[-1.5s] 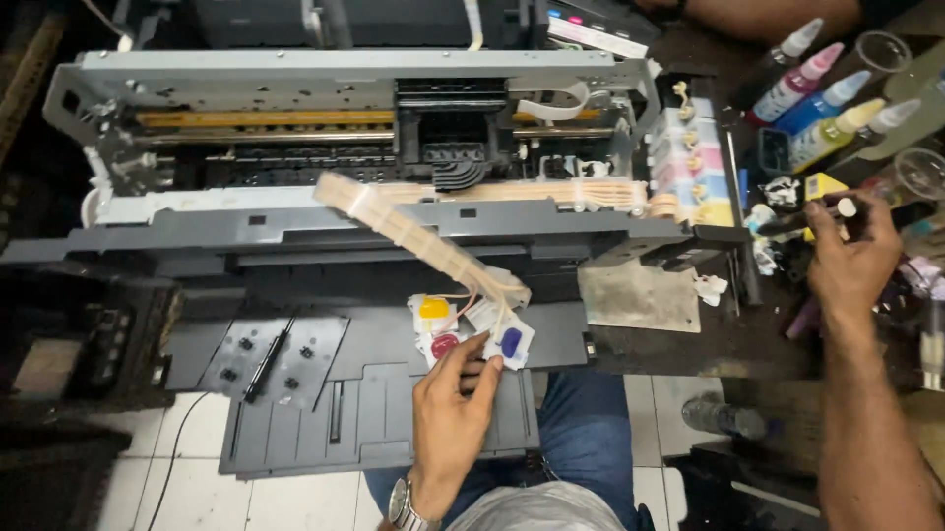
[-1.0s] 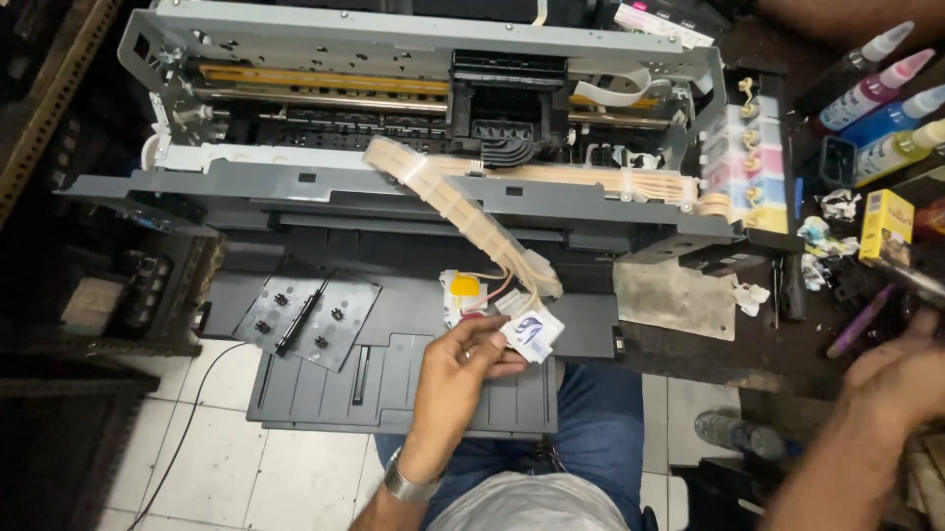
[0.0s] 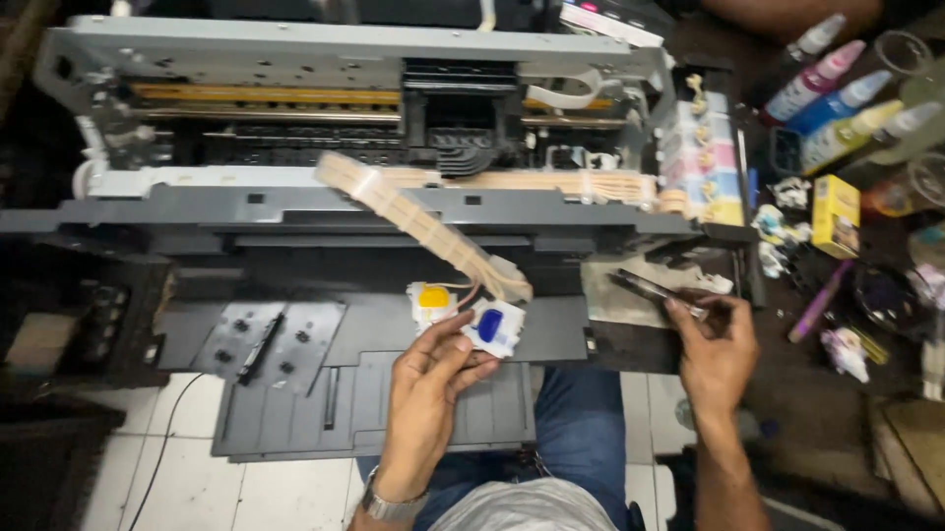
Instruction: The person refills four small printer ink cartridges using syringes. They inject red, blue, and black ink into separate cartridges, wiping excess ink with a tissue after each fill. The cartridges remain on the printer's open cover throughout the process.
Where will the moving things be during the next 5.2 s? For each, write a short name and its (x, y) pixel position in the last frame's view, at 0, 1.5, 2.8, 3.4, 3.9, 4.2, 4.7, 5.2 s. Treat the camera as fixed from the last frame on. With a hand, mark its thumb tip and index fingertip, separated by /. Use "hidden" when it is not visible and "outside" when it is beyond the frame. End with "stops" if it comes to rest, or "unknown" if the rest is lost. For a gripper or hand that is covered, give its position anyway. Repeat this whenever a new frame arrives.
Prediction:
blue ink cartridge: (493, 326) (492, 325) (503, 326) (471, 324) (452, 334) (451, 338) (448, 340) (449, 330)
clear white ink cartridge: (486, 325) (486, 325) (486, 325) (486, 325) (486, 325) (481, 346) (495, 322) (500, 323)
crumpled white tissue: (715, 283) (520, 354) (542, 357) (713, 295) (714, 278) stops
left hand: (468, 340)/(473, 315) (473, 336)/(480, 314) (494, 343)/(489, 315) (459, 337)/(445, 294) (432, 325)/(422, 285) (429, 329)/(421, 288) (426, 329)/(418, 292) (411, 353)/(403, 329)
right hand: (676, 301)/(698, 301) (522, 359)/(524, 337) (528, 353)/(533, 342) (714, 304)/(728, 289) (548, 371)/(559, 335) (490, 369)/(507, 319) (538, 329)/(532, 312) (545, 317)/(537, 303)

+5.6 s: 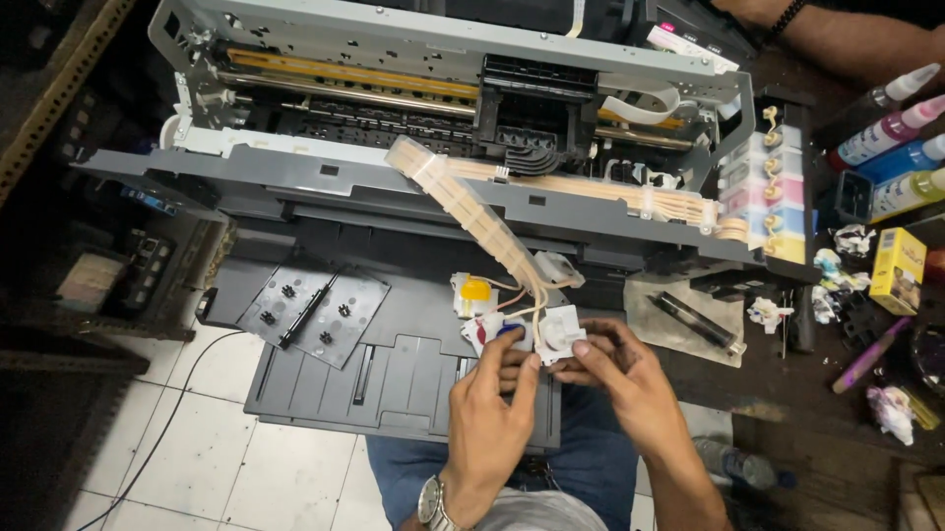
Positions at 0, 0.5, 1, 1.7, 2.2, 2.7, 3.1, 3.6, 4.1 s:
ink-stained syringe: (695, 320) (695, 320) (689, 320) (634, 378) (627, 376) (630, 388) (634, 388) (626, 385) (628, 379)
clear white ink cartridge: (558, 333) (543, 339) (541, 339) (536, 332) (541, 334) (547, 338) stops
left hand: (535, 360)/(524, 333) (522, 350)/(520, 325) (512, 346)/(518, 322) (504, 343)/(512, 316) (515, 346)/(518, 318) (533, 355)/(526, 322) stops
right hand: (577, 348)/(571, 328) (632, 350)/(634, 325) (699, 347)/(716, 325) (648, 400)/(645, 369) (639, 399)/(638, 368) (636, 407)/(638, 374) (639, 402)/(633, 375) (639, 383)/(623, 387) (635, 392)/(626, 368)

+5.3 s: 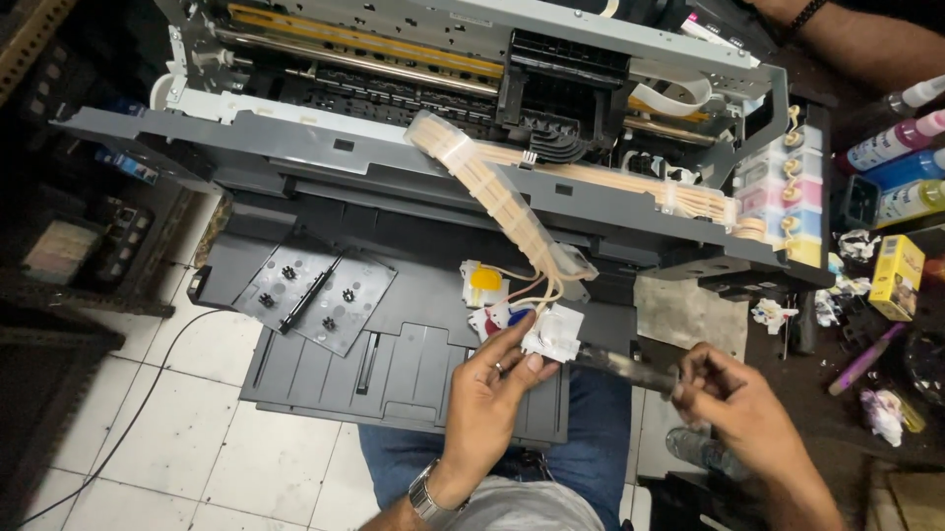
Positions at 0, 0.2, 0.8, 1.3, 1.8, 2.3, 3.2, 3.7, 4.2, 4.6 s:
ink-stained syringe: (631, 370) (615, 386) (608, 391) (611, 392) stops
left hand: (542, 360)/(535, 314) (540, 356)/(539, 314) (545, 358)/(544, 317) (543, 357)/(544, 318) (543, 357)/(544, 318) (542, 356)/(543, 318) (540, 356)/(558, 330) stops
right hand: (673, 393)/(684, 393) (647, 413)/(653, 415) (638, 419)/(655, 424) (636, 418)/(658, 424) (639, 418)/(659, 426) (636, 414)/(656, 423) (639, 414)/(653, 420) (638, 420)/(648, 425) stops

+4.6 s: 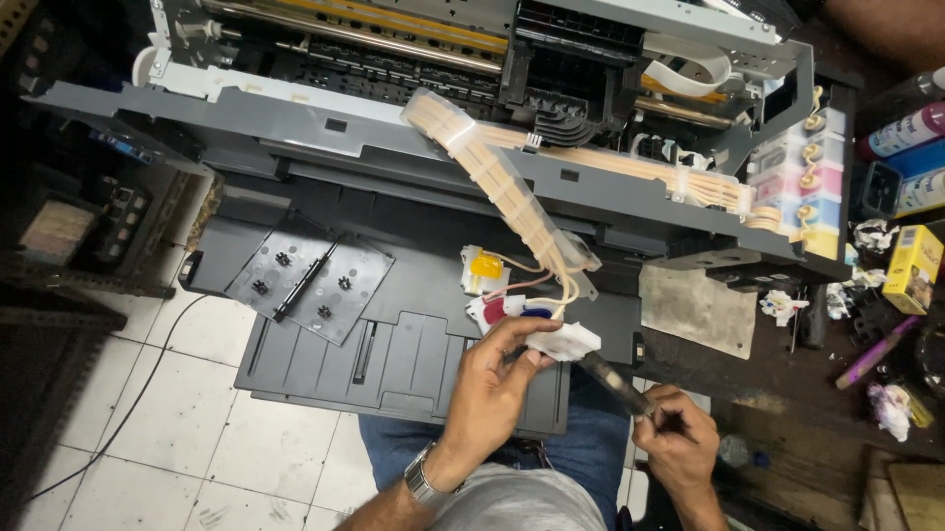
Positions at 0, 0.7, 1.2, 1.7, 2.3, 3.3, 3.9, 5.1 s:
ink-stained syringe: (617, 385) (619, 387) (628, 403) (631, 406) (631, 404) (626, 399) (620, 392) (617, 393)
right hand: (640, 414)/(654, 423) (646, 419)/(663, 428) (665, 432)/(682, 444) (672, 445)/(696, 457) (664, 441)/(687, 456) (660, 434)/(689, 449) (647, 425)/(674, 441) (636, 426)/(655, 442)

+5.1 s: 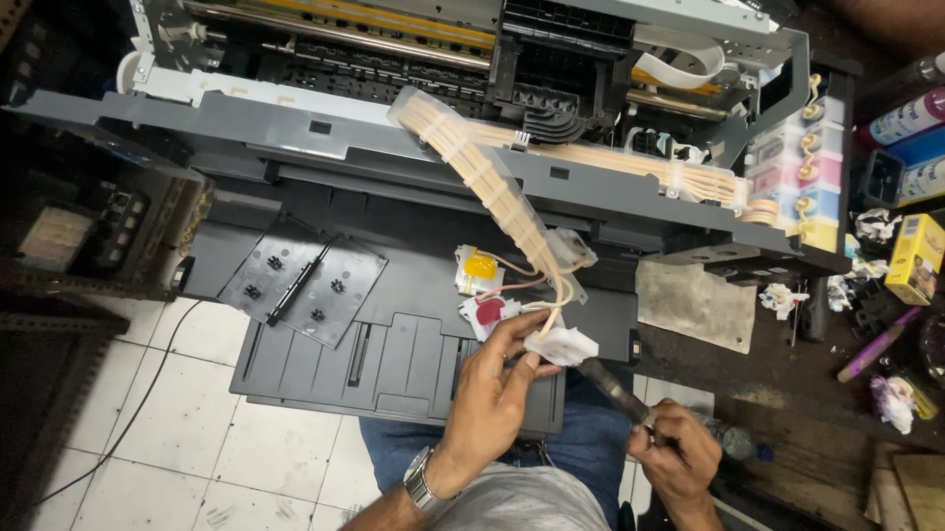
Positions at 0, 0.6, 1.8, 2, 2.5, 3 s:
ink-stained syringe: (616, 391) (618, 389) (675, 387) (675, 381) stops
left hand: (540, 353)/(550, 314) (542, 354)/(546, 312) (569, 376)/(556, 310) stops
right hand: (635, 424)/(655, 440) (649, 422)/(669, 444) (735, 411)/(761, 419) (738, 399)/(773, 409) (731, 388)/(779, 399) (731, 394)/(783, 404)

